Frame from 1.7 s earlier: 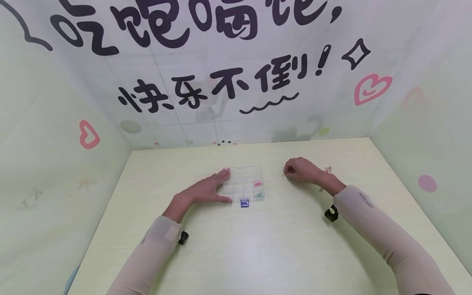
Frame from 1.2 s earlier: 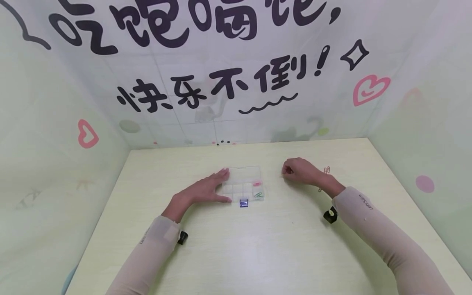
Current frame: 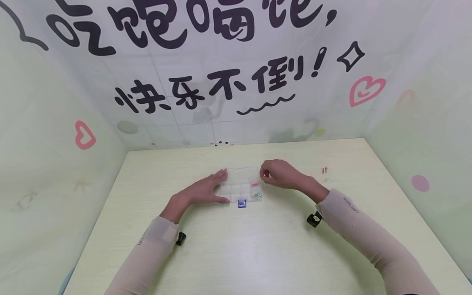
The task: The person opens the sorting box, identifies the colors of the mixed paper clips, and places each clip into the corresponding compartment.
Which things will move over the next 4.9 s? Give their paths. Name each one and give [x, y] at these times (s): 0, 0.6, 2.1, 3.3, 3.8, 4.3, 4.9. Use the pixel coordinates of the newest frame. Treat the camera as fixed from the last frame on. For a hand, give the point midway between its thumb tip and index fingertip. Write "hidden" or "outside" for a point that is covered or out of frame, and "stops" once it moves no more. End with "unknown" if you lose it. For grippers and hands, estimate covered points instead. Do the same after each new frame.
yellow paper clip: [262, 178] [250, 182] [245, 185] stops
yellow paper clip: hidden hidden hidden [299, 180] [299, 180] [296, 179] [283, 178]
right hand: [257, 178] [245, 183] [260, 179] [292, 181] [293, 181] [290, 180] [279, 178]

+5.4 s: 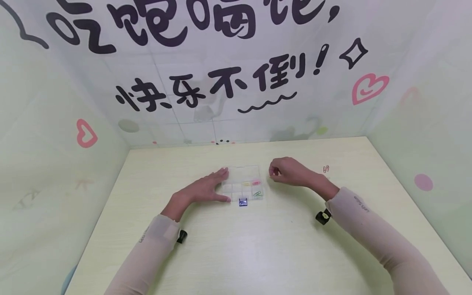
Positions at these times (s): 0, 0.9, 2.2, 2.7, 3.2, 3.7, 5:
yellow paper clip: [271, 177] [249, 182] hidden hidden hidden hidden hidden
right hand: [266, 176] [242, 181] [265, 178] [284, 174] [301, 173] [315, 176] [321, 179]

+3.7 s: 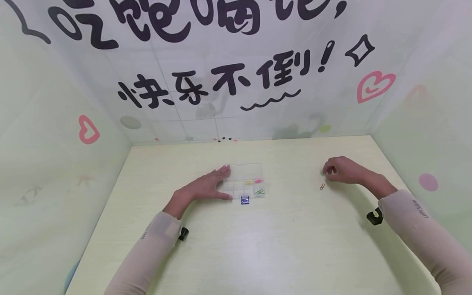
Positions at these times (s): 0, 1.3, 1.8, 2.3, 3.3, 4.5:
yellow paper clip: [328, 179] [329, 178] [320, 176] [303, 174] [266, 178] [251, 181]
right hand: [318, 175] [324, 178] [314, 175] [297, 173] [260, 177] [245, 180]

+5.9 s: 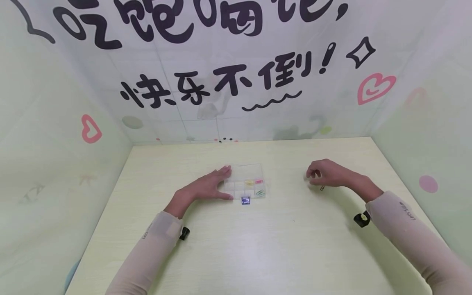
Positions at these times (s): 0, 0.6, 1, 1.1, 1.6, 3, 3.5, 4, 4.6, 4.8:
red paper clip: [322, 188] [322, 188] [322, 188] [322, 188] [322, 188] [287, 183] [267, 184] [253, 189] [252, 192] [251, 193]
right hand: [302, 180] [315, 186] [317, 189] [317, 189] [317, 189] [282, 182] [263, 184] [248, 187] [246, 188] [251, 187]

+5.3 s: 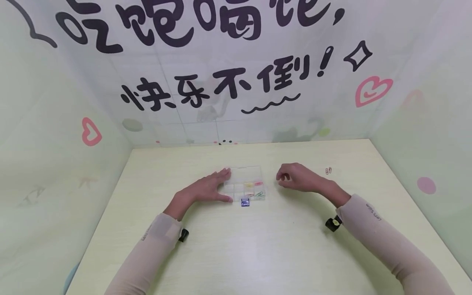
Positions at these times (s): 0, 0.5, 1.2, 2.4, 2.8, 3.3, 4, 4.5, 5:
red paper clip: [327, 170] [327, 170] [327, 170] [324, 171] [324, 171] [316, 171] [295, 175] [277, 182] [256, 188]
right hand: [272, 182] [294, 174] [314, 170] [318, 172] [318, 172] [310, 173] [291, 176] [273, 182] [252, 188]

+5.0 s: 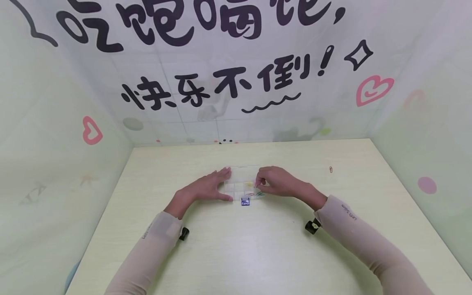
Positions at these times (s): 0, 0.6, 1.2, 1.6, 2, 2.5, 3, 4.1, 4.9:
right hand: [252, 187] [246, 189] [262, 183] [277, 179] [293, 173] [311, 167] [323, 169] stops

